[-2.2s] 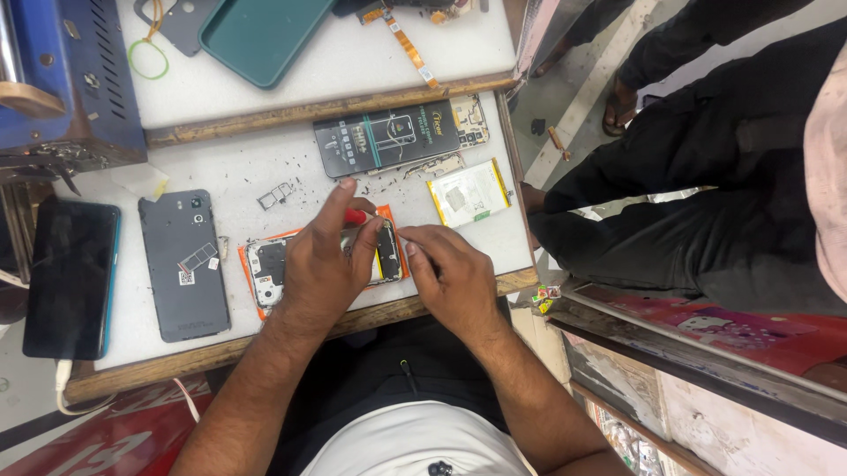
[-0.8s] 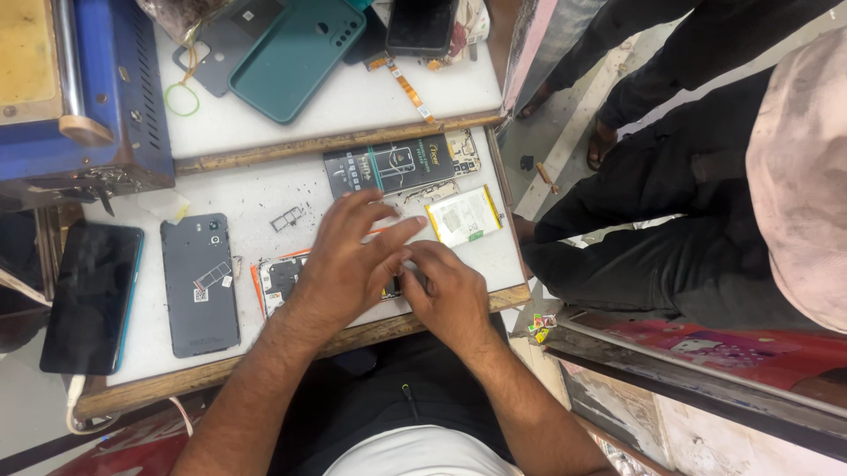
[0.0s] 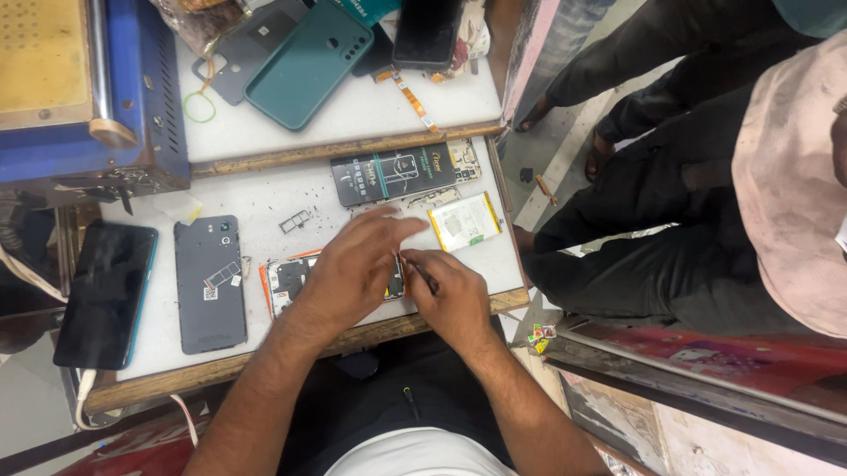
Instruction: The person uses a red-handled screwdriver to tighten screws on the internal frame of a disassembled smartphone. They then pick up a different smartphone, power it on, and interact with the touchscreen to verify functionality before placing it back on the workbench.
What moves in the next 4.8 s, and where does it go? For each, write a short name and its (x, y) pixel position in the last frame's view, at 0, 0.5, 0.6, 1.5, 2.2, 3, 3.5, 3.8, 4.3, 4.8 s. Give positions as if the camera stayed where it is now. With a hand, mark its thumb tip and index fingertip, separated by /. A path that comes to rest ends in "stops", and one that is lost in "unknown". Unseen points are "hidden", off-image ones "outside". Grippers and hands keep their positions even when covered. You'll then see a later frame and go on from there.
red-handled screwdriver: hidden hidden hidden (134, 301) (215, 297) (253, 216) (117, 291) (126, 300) (137, 289) (357, 258)
backless smartphone with Moxie screen film: (296, 282) (299, 281) (295, 285) (323, 282) stops
grey phone back cover: (210, 284) (210, 284) (210, 284) (210, 284) (212, 274) (193, 273) stops
left hand: (390, 257)/(420, 221) (397, 250)/(427, 218) (398, 244)/(411, 211) (155, 297)/(130, 272) (251, 312)/(197, 279) (266, 226)/(256, 204) (142, 288)/(118, 268) (149, 294)/(133, 280) (165, 275)/(77, 262) (372, 258)/(333, 223)

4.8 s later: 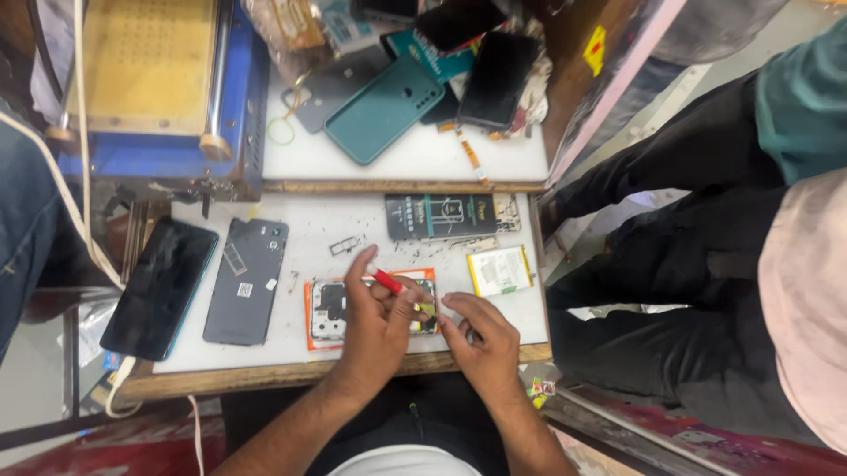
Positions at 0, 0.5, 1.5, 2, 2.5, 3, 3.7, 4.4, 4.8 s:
red-handled screwdriver: (396, 287) (402, 283) (425, 322) (412, 297) (416, 299) (433, 285) hidden hidden hidden
left hand: (411, 290)/(378, 250) (418, 289)/(388, 248) (446, 322)/(441, 312) (427, 302)/(413, 278) (431, 305)/(418, 280) (436, 310)/(462, 287) (462, 307)/(486, 282) (443, 302)/(469, 281) (450, 315)/(472, 290)
right hand: (445, 316)/(449, 299) (444, 315)/(447, 304) (441, 321)/(446, 305) (462, 313)/(460, 289) (464, 314)/(456, 292) (446, 319)/(453, 285) (453, 327)/(472, 268) (442, 321)/(463, 269) (449, 323)/(454, 280)

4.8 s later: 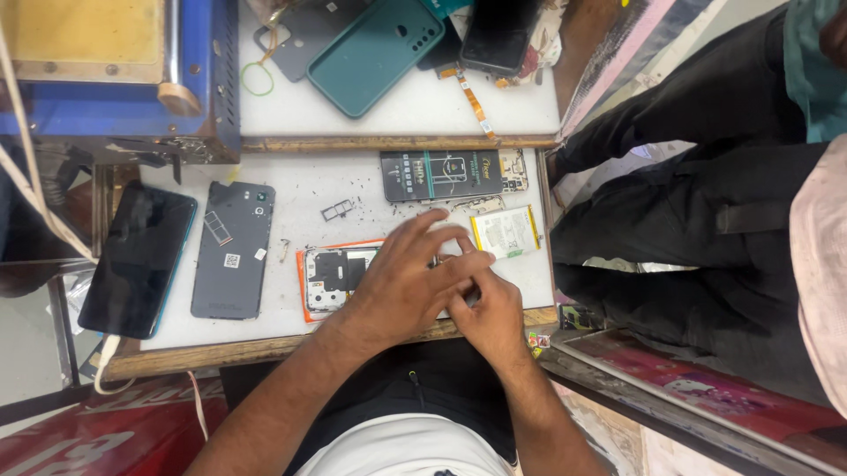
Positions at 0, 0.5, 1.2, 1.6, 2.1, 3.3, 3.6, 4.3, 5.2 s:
backless smartphone with Moxie screen film: (349, 276) (348, 274) (374, 272) (359, 277) (355, 275) (379, 265) (387, 259) (401, 255) (408, 256)
left hand: (452, 281)/(476, 256) (443, 275)/(475, 246) (332, 264)/(321, 218) (350, 306)/(337, 247) (338, 299)/(333, 247) (362, 271)/(371, 261) (374, 270)/(384, 262) (383, 327)/(381, 298) (368, 319)/(352, 289)
right hand: (449, 288)/(455, 243) (445, 286)/(458, 234) (454, 274)/(450, 253) (386, 297)/(377, 251) (391, 274)/(378, 241) (419, 248)/(365, 256) (429, 246)/(367, 257) (449, 241)/(379, 242) (458, 245)/(384, 248)

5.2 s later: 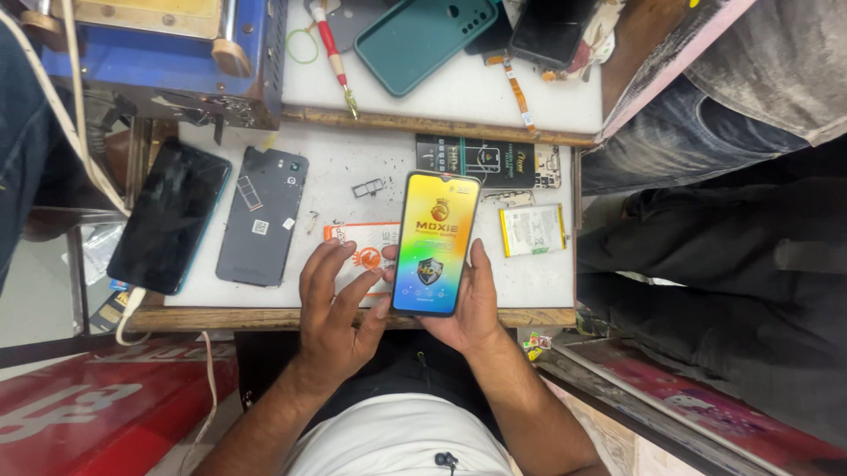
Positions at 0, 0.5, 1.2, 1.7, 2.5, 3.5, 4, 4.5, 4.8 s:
backless smartphone with Moxie screen film: (434, 245) (450, 220) (453, 219) (455, 223) (462, 212) stops
left hand: (386, 303)/(374, 272) (378, 295)/(367, 269) (382, 294)/(378, 277) (376, 303)/(375, 288) (458, 337)/(454, 295) (444, 358)/(440, 315) (441, 361)/(438, 318) (445, 324)/(435, 300) (444, 332)/(426, 303)
right hand: (482, 239)/(408, 234) (499, 229)/(429, 204) (501, 226)/(434, 199) (503, 231)/(435, 204) (502, 233)/(428, 208) (508, 233)/(436, 204) stops

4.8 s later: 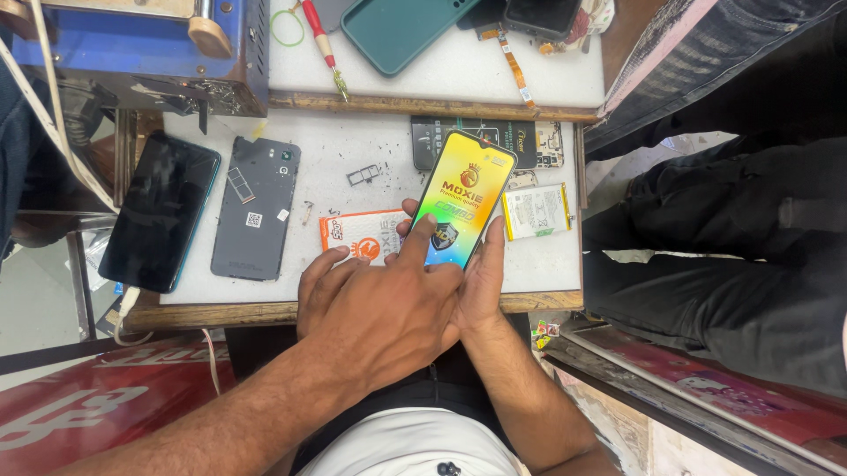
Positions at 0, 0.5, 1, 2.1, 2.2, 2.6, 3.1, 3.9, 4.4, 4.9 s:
left hand: (448, 319)/(427, 291) (454, 361)/(446, 312) (434, 332)/(427, 275) (420, 301)/(451, 298) (430, 290)/(459, 299) (444, 244)/(480, 242) (431, 234)/(465, 216) (427, 241)/(462, 234) (446, 262)/(482, 264) (453, 278)/(450, 276)
right hand: (508, 218)/(436, 191) (511, 218)/(439, 194) (512, 219)/(431, 195) (513, 217)/(423, 199) (510, 215)/(413, 204) (510, 217)/(430, 200) (509, 218)/(439, 193) (511, 218)/(438, 196) (510, 218)/(441, 191) (508, 215)/(424, 199)

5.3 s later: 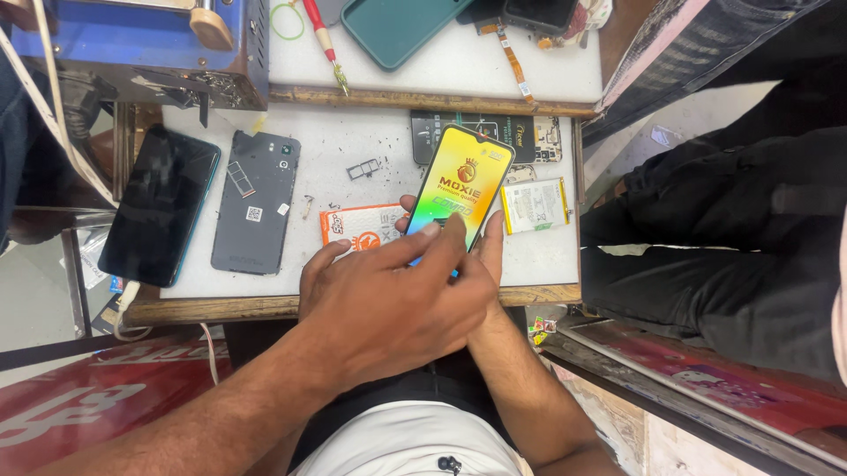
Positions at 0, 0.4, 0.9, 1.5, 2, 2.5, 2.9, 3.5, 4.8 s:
left hand: (453, 315)/(457, 275) (369, 285)/(398, 244) (420, 278)/(413, 232) (313, 308)/(301, 273) (327, 306)/(319, 272) (435, 329)/(438, 280) (465, 320)/(466, 267) (463, 310)/(437, 278) (460, 328)/(449, 280)

